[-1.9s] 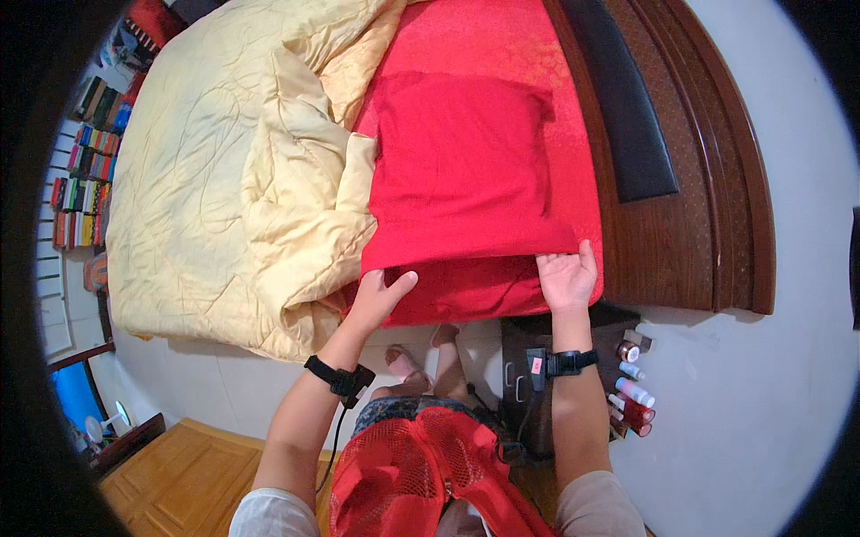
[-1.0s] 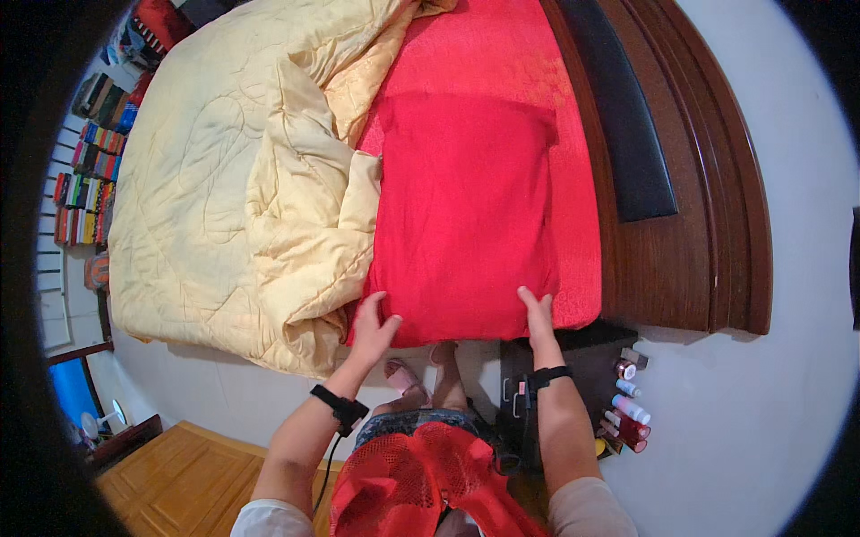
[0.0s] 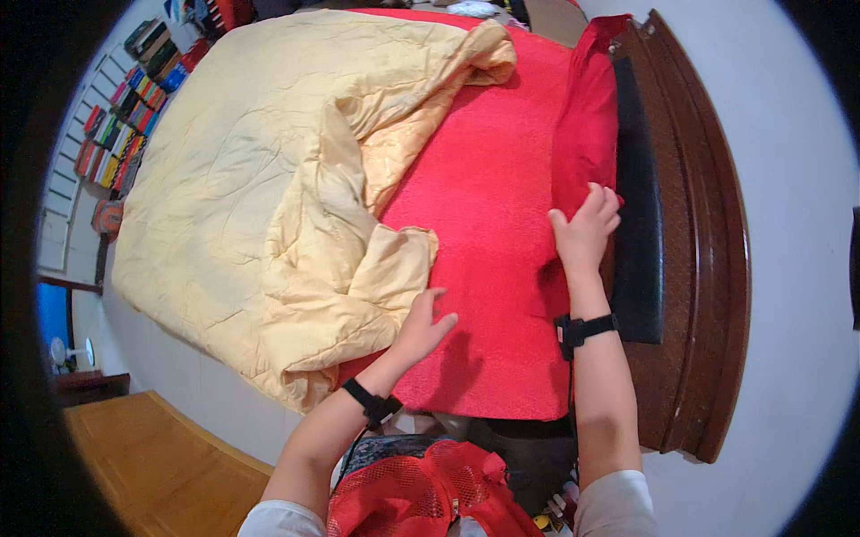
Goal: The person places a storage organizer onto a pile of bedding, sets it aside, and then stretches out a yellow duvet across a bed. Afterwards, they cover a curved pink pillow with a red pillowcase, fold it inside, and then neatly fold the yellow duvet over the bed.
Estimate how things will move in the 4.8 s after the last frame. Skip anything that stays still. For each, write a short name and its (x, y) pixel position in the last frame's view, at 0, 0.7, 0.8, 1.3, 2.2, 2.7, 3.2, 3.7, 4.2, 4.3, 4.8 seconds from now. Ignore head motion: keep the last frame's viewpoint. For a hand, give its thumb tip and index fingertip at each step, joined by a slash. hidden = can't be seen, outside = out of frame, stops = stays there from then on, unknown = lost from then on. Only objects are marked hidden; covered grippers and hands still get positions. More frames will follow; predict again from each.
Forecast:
pillow in red pillowcase: (587, 134) (534, 181) (534, 181) (534, 181) (534, 181) (534, 181) (571, 175) (564, 142) stops
yellow duvet: (275, 195) (274, 223) (279, 220) (289, 217) (334, 202) (348, 226) (359, 229) (364, 225) (405, 257) (407, 257) (395, 246)
left hand: (453, 316)/(439, 288) (314, 363)/(296, 334) (309, 365)/(286, 333) (381, 354)/(381, 341) (373, 331)/(383, 316) (391, 355)/(381, 331) (394, 356)/(384, 335) (480, 393)/(490, 371) (445, 396)/(444, 367) (443, 395)/(446, 363) (406, 347)/(408, 325)
right hand: (558, 215)/(593, 188) (370, 275)/(407, 242) (364, 293)/(387, 264) (537, 325)/(546, 311) (477, 359)/(475, 339) (556, 242)/(540, 256) (582, 224)/(581, 230) (484, 350)/(492, 320) (624, 375)/(628, 359) (624, 371)/(631, 354) (550, 406)/(559, 390)

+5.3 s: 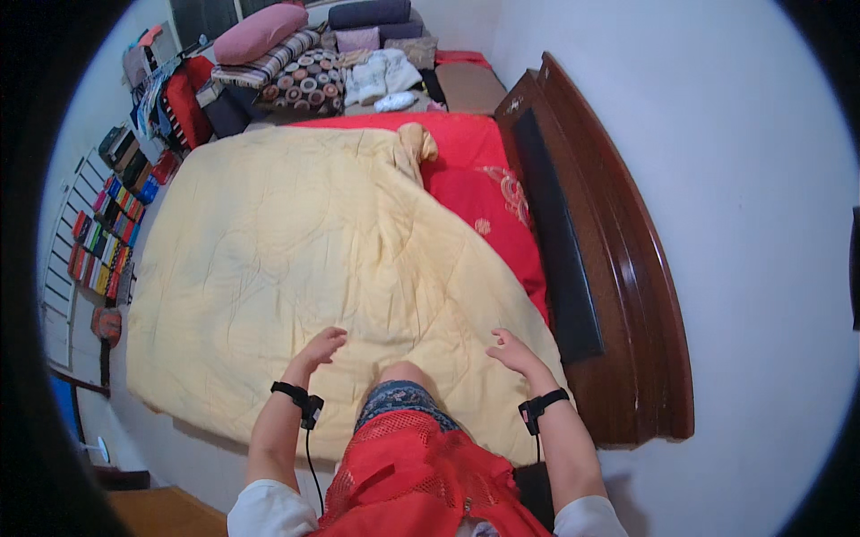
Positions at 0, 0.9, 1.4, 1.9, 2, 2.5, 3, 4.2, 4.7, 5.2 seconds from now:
yellow duvet: (329, 282) (361, 198) (354, 163) (324, 169) (340, 169) (360, 249) (360, 249) (321, 334) (268, 373) (277, 354)
left hand: (349, 339)/(347, 333) (427, 147)/(426, 147) (434, 188)/(436, 184) (384, 239)/(389, 237) (392, 230)/(397, 229) (442, 240)/(446, 238) (520, 336)/(519, 332) (466, 454)/(475, 437) (395, 509)/(414, 510) (286, 417)/(314, 404)
right hand: (488, 352)/(496, 332) (465, 259)/(486, 236) (450, 212)/(477, 197) (460, 171)/(455, 171) (525, 118)/(523, 117) (512, 245)/(518, 234) (563, 413)/(571, 405) (458, 461)/(463, 436) (468, 479)/(463, 468) (515, 509)/(521, 483)

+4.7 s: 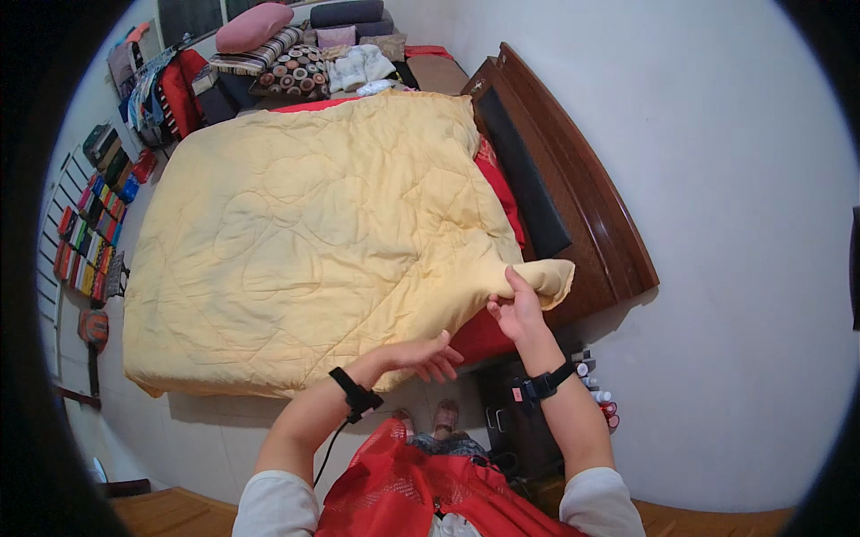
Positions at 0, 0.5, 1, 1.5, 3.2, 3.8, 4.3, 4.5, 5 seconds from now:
yellow duvet: (322, 242) (324, 236) (339, 241) (376, 269) (358, 321) (358, 250) (363, 208) (359, 213) (359, 238)
left hand: (450, 335)/(459, 359) (333, 286)/(356, 278) (280, 328)/(289, 318) (233, 365)/(243, 355) (327, 464)/(328, 470) (191, 322)/(199, 320) (224, 185)/(226, 187) (305, 242)/(300, 236) (288, 348)/(296, 347)
right hand: (508, 271)/(500, 273) (550, 299)/(545, 288) (609, 275)/(595, 267) (663, 339)/(653, 329) (568, 398)/(568, 385) (577, 287)/(570, 287) (527, 196)/(531, 193) (508, 243)/(511, 237) (508, 325)/(503, 322)

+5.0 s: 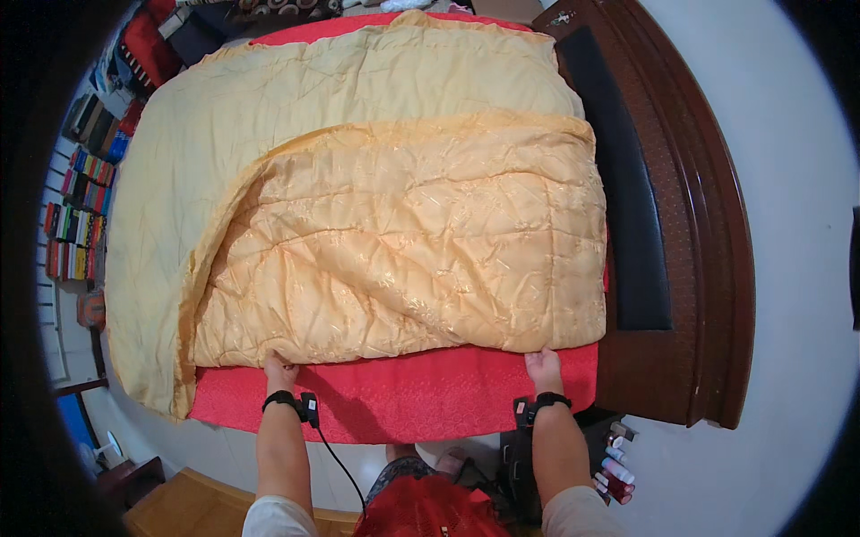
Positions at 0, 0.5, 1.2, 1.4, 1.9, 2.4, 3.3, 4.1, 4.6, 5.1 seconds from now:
yellow duvet: (363, 201) (366, 197) (366, 227) (365, 224) (363, 219) (363, 219) (363, 219) (363, 219) (229, 272) (185, 275)
left hand: (274, 349)/(284, 344) (233, 346)/(237, 341) (213, 357)/(211, 346) (229, 369)/(224, 358) (280, 360)/(274, 354) (308, 222)/(287, 192) (336, 252)/(322, 228) (213, 391)/(219, 390) (201, 371)/(220, 375) (151, 357)/(163, 346)
right hand: (548, 342)/(542, 334) (585, 277)/(581, 271) (655, 279)/(675, 262) (629, 324)/(655, 314) (547, 349)/(562, 332) (537, 214)/(559, 192) (498, 259)/(512, 230) (262, 365)/(271, 348) (222, 325)/(230, 329) (172, 284)/(175, 280)

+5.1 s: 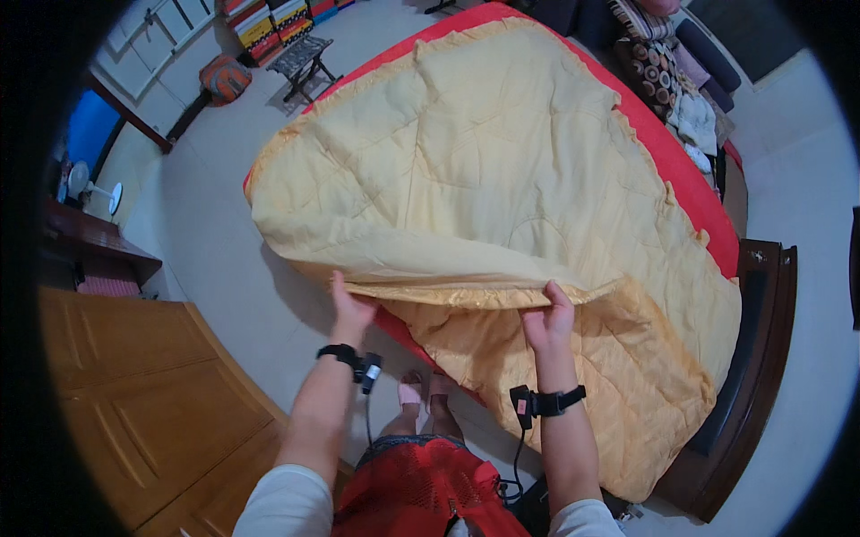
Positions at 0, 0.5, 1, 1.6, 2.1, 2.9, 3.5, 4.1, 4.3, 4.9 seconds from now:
yellow duvet: (504, 242) (561, 190) (559, 185) (499, 163) (454, 138) (402, 170) (423, 169) (434, 133) (429, 124) (455, 145)
left hand: (343, 269)/(366, 264) (299, 93)/(287, 89) (477, 111)/(480, 90) (357, 111)/(352, 118) (276, 105)/(280, 104) (207, 163)/(209, 158) (275, 141)/(276, 131) (335, 90)/(338, 83) (343, 69)/(346, 63) (345, 127)/(362, 105)
right hand: (555, 283)/(545, 272) (596, 222)/(587, 212) (612, 169)/(597, 163) (482, 260)/(470, 269) (424, 284)/(437, 279) (405, 344)/(412, 338) (401, 247)/(417, 246) (432, 154)/(439, 151) (440, 145)/(443, 145) (392, 191)/(414, 177)

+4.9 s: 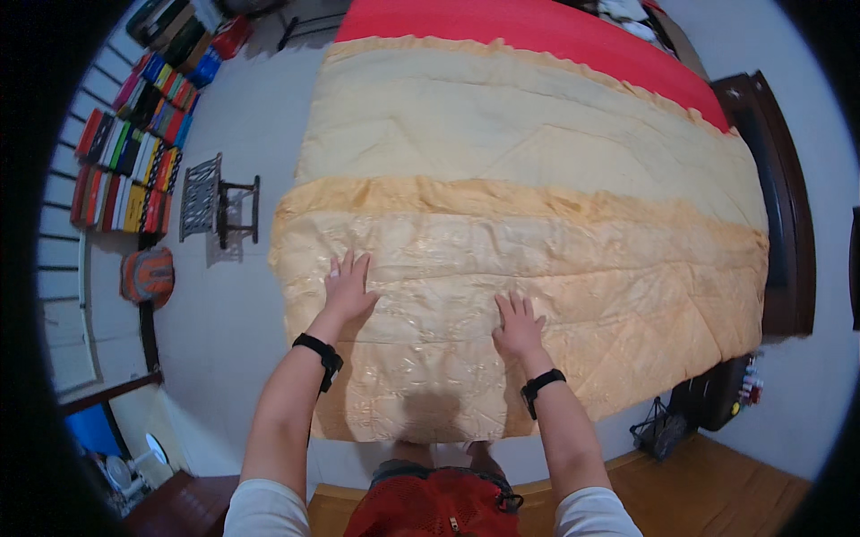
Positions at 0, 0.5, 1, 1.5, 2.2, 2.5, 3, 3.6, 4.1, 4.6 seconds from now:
yellow duvet: (517, 228) (584, 238) (651, 272) (622, 269) (608, 280) (622, 273) (666, 264) (694, 270) (709, 269) (731, 280)
left hand: (375, 298)/(367, 256) (528, 354)/(524, 317) (588, 405)/(588, 389) (501, 415)/(500, 408) (482, 432)/(480, 424) (494, 427)/(495, 421) (629, 391)/(625, 389) (644, 393)/(642, 388) (650, 397)/(644, 384) (647, 418)/(638, 403)
right hand: (500, 328)/(505, 295) (644, 366)/(656, 367) (653, 391)/(650, 396) (656, 379)/(649, 379) (636, 393)/(632, 389) (650, 395)/(640, 394) (713, 351)/(700, 356) (714, 362)/(706, 360) (744, 346)/(732, 346) (760, 339)/(753, 333)

